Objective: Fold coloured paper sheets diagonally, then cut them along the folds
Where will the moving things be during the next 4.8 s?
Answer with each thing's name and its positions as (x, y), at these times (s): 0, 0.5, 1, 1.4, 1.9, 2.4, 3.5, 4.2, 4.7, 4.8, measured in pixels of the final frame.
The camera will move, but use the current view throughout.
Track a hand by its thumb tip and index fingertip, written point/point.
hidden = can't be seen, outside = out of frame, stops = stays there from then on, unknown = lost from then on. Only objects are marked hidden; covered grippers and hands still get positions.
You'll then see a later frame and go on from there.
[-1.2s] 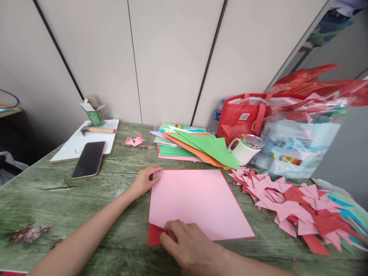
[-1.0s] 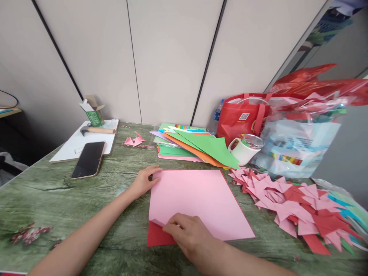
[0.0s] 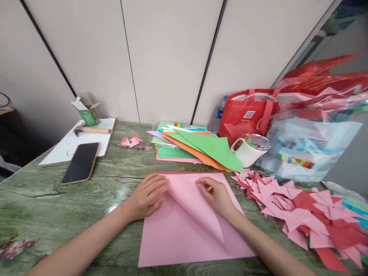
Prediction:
left hand: (161, 196)/(172, 187) (168, 199)/(177, 192) stops
right hand: (199, 184)/(196, 187) (203, 181)/(199, 180) (203, 180)/(199, 179) stops

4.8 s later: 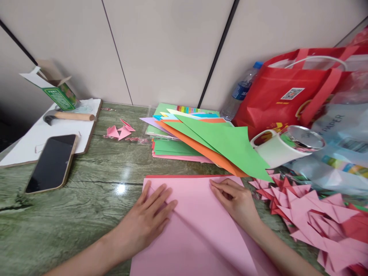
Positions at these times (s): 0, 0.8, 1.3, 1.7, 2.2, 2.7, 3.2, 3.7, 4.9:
pink paper sheet: (211, 222) (210, 221) (213, 220) (218, 215) (217, 210) (203, 203) (201, 202) (200, 198) (208, 206)
left hand: (165, 215)/(177, 202) (166, 217)/(177, 203) (169, 221)/(171, 194) (206, 246)/(208, 208) outside/(238, 251) outside (179, 240)/(178, 200) (165, 218)/(160, 182) (146, 166)/(145, 159)
right hand: (214, 187)/(208, 184) (213, 187)/(209, 185) (213, 186)/(208, 187) (214, 189)/(215, 194) (213, 191)/(213, 182) (210, 190)/(213, 183) (211, 189)/(213, 185) (211, 189)/(213, 183) (212, 270)/(194, 242)

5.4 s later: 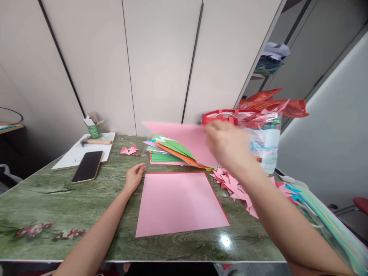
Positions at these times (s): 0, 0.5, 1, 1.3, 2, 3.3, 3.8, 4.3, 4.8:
pink paper sheet: (193, 140) (198, 137) (193, 152) stops
pink paper sheet: (179, 201) (179, 201) (179, 201) (179, 202) (179, 197) (183, 190) (180, 187) stops
right hand: (212, 137)/(206, 135) (195, 151)/(189, 149) (158, 224)/(155, 215) (156, 248)/(150, 235) (173, 190)/(166, 187) (187, 180)/(184, 178) stops

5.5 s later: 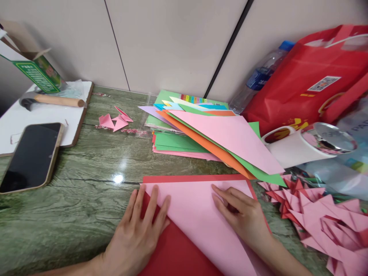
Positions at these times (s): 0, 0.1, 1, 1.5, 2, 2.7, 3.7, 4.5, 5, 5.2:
pink paper sheet: (210, 221) (210, 221) (210, 220) (209, 221) (212, 219) (210, 211) (207, 207) (207, 206) (207, 211) (205, 202)
left hand: (168, 219)/(169, 198) (168, 218)/(170, 197) (168, 218)/(170, 197) (168, 218)/(168, 198) (178, 249)/(182, 201) outside/(237, 270) (161, 234)/(160, 189) (175, 234)/(160, 191) outside outside
right hand: (219, 197)/(210, 185) (218, 198)/(211, 185) (219, 197)/(210, 186) (218, 196)/(211, 188) (217, 195)/(211, 190) (217, 193)/(214, 193) (219, 197)/(213, 191) (219, 197)/(213, 194) (218, 197)/(213, 190) (220, 204)/(216, 188)

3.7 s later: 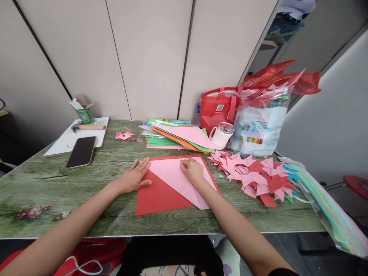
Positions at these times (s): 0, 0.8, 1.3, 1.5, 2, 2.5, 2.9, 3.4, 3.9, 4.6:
pink paper sheet: (183, 179) (183, 178) (181, 177) (182, 177) (187, 176) (205, 117) (204, 130) (195, 136) stops
red paper sheet: (162, 196) (162, 196) (162, 196) (162, 196) (162, 196) (162, 196) (162, 196) (175, 181) (174, 179) (175, 175)
left hand: (152, 181)/(151, 163) (160, 183)/(152, 164) (206, 262)/(208, 209) (188, 210)/(190, 198) (150, 170)/(146, 167) (140, 188)/(147, 172) (149, 176)/(148, 170) (149, 169)/(150, 167) (146, 146)/(146, 147) (161, 183)/(166, 176)
right hand: (183, 163)/(182, 164) (183, 163)/(182, 165) (183, 163)/(182, 164) (183, 165)/(183, 160) (181, 197)/(170, 189) (216, 103)/(206, 101) (188, 135)/(184, 133) (160, 214)/(158, 211) (169, 195)/(162, 197) (181, 172)/(178, 173)

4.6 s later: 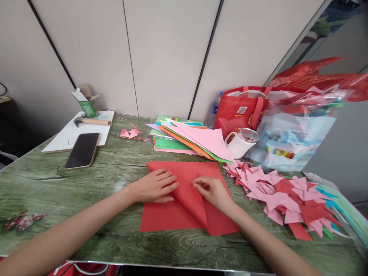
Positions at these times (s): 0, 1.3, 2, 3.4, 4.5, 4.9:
red paper sheet: (191, 192) (182, 180) stops
left hand: (171, 197)/(176, 188) (151, 187)/(164, 176) stops
right hand: (195, 184)/(191, 185) (194, 175)/(187, 172) (193, 174)/(189, 172) (195, 172)/(190, 168) stops

